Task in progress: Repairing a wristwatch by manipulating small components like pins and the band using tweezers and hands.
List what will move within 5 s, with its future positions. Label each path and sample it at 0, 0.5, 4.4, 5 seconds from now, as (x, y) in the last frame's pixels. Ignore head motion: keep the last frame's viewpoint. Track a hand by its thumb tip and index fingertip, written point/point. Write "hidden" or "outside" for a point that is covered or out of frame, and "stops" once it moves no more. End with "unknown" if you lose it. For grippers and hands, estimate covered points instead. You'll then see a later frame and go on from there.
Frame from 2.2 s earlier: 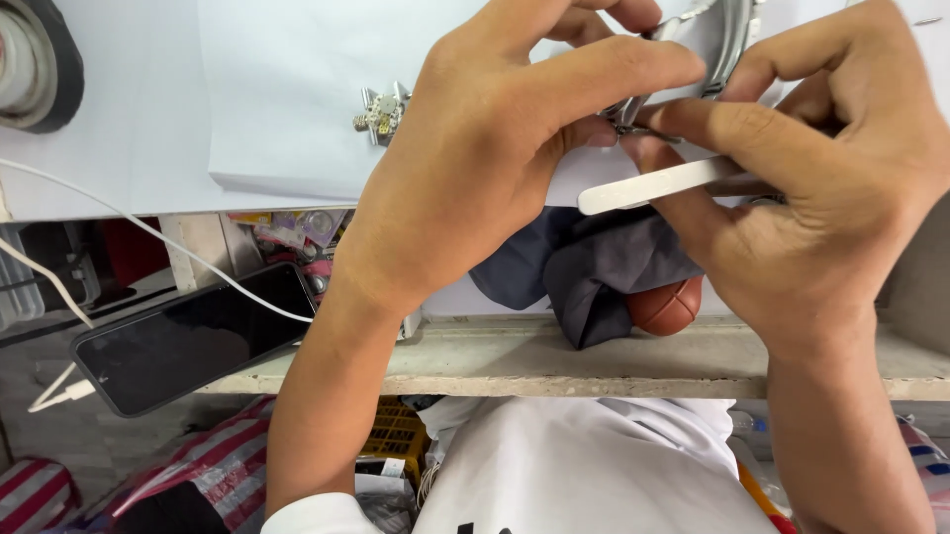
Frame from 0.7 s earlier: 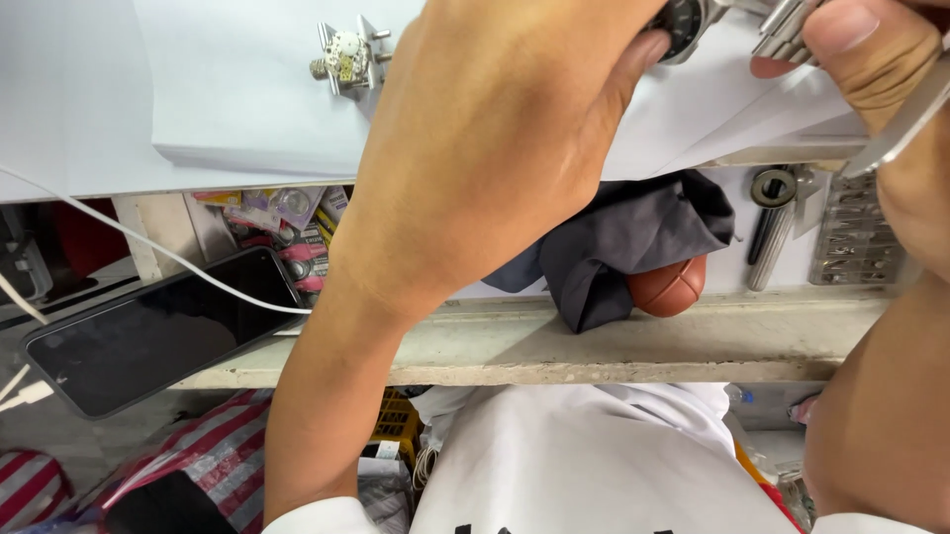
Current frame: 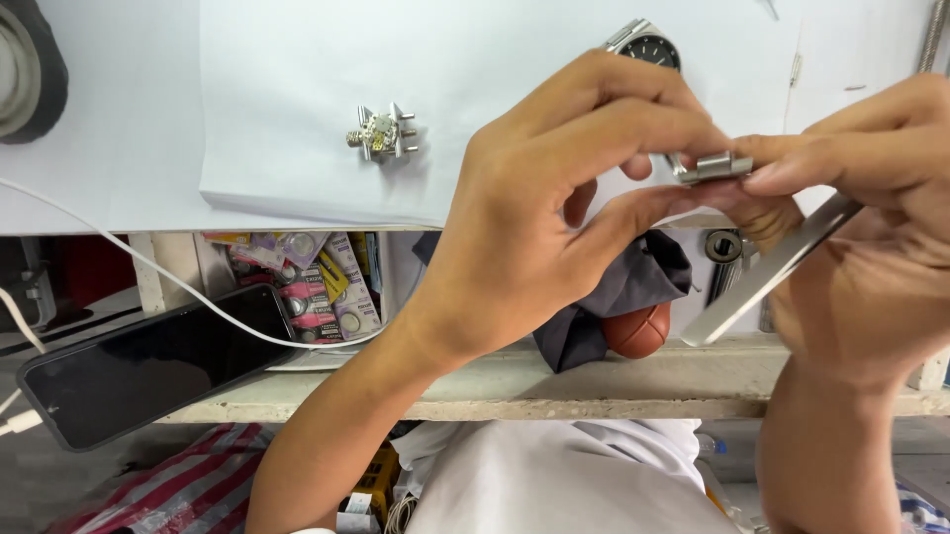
steel wristwatch with metal band: (653, 62) (654, 70) (667, 126) (685, 130)
metal tweezers: (779, 264) (944, 265) hidden (776, 279)
left hand: (699, 180)/(711, 151) (630, 129)/(654, 118) (635, 148)/(620, 152) (642, 152)/(614, 170)
right hand: (704, 172)/(764, 177) (833, 54)/(801, 36) unknown

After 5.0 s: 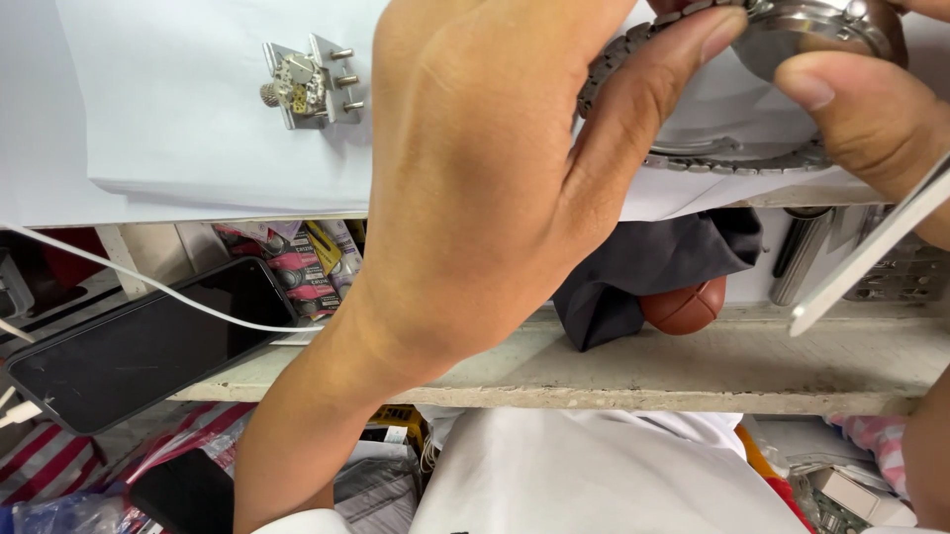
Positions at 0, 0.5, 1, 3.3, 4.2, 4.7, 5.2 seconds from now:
steel wristwatch with metal band: (779, 37) (793, 55) (806, 57) (822, 90) (773, 17) (770, 11) (789, 27)
metal tweezers: (879, 240) (859, 289) (856, 320) hidden outside outside outside
left hand: (717, 94)/(665, 121) (719, 86)/(656, 151) (714, 50)/(647, 168) (673, 111)/(648, 112) (707, 70)/outside (736, 49)/(759, 22) (733, 61)/(761, 35)
right hand: (784, 68)/(770, 91) (779, 110)/(776, 12) (789, 93)/(803, 78) unknown

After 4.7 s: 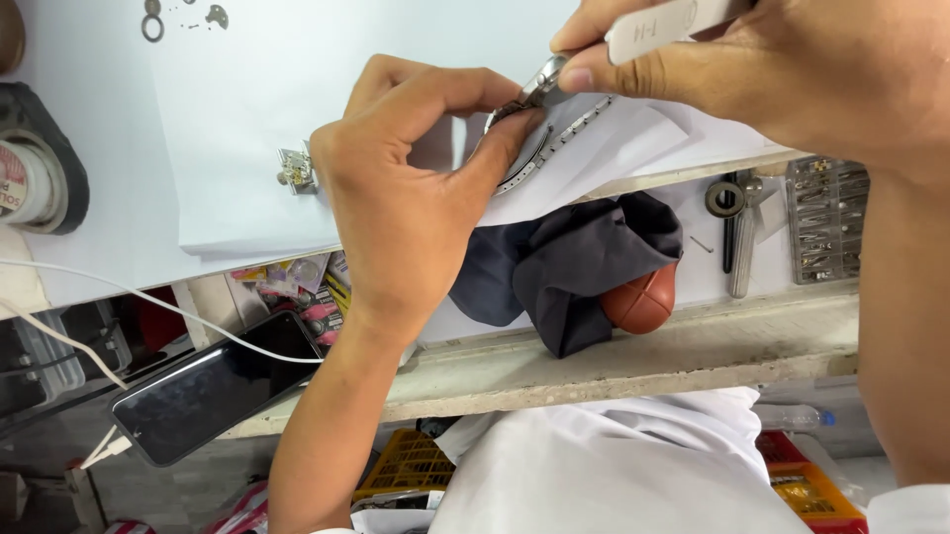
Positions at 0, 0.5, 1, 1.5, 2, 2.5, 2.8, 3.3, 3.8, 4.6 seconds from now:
steel wristwatch with metal band: (543, 86) (542, 94) (540, 91) (543, 84) (529, 81) (558, 82) (547, 55) (543, 64) (525, 70) (517, 68)
metal tweezers: (686, 18) (707, 44) (726, 25) (638, 70) (624, 8) (668, 88) (651, 41) (652, 63) (619, 97) (617, 82)
left hand: (526, 110)/(510, 96) (521, 116)/(521, 101) (512, 111)/(502, 116) (512, 115)/(499, 120) (519, 109)/(498, 87) (514, 101)/(518, 79) (470, 102)/(516, 57) (465, 74)/(480, 41) (471, 71)/(460, 32) (464, 71)/(443, 37)
right hand: (562, 70)/(575, 48) (562, 82)/(574, 46) (559, 91)/(568, 36) (533, 93)/(558, 31) (543, 67)/(551, 3) (585, 80)/(590, 34) (573, 60)/(568, 16) (571, 51)/(577, 26) (552, 58)/(561, 48) (551, 52)/(567, 48)

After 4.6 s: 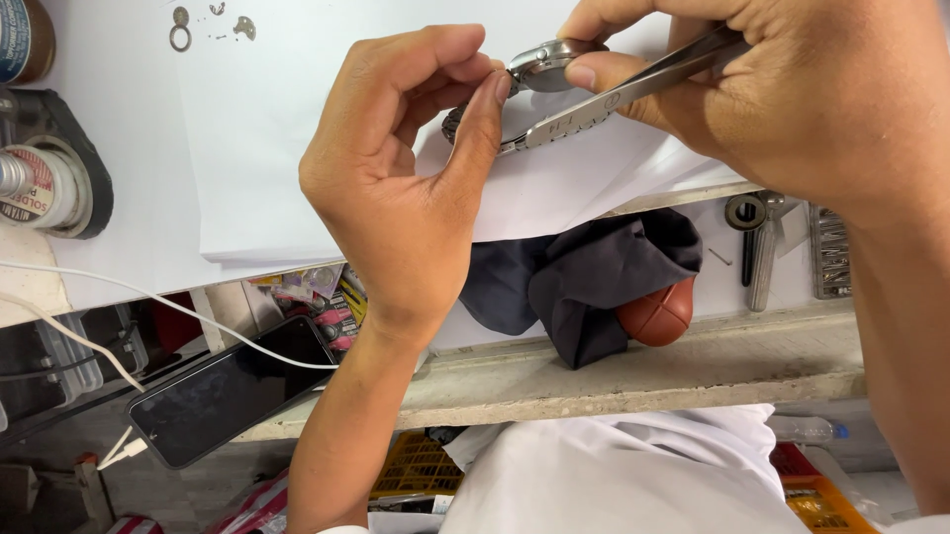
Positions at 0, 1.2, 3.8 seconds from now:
steel wristwatch with metal band: (542, 71) (541, 79) (543, 101)
left hand: (490, 74)/(472, 40) (495, 79)/(467, 58) (495, 101)/(488, 93)

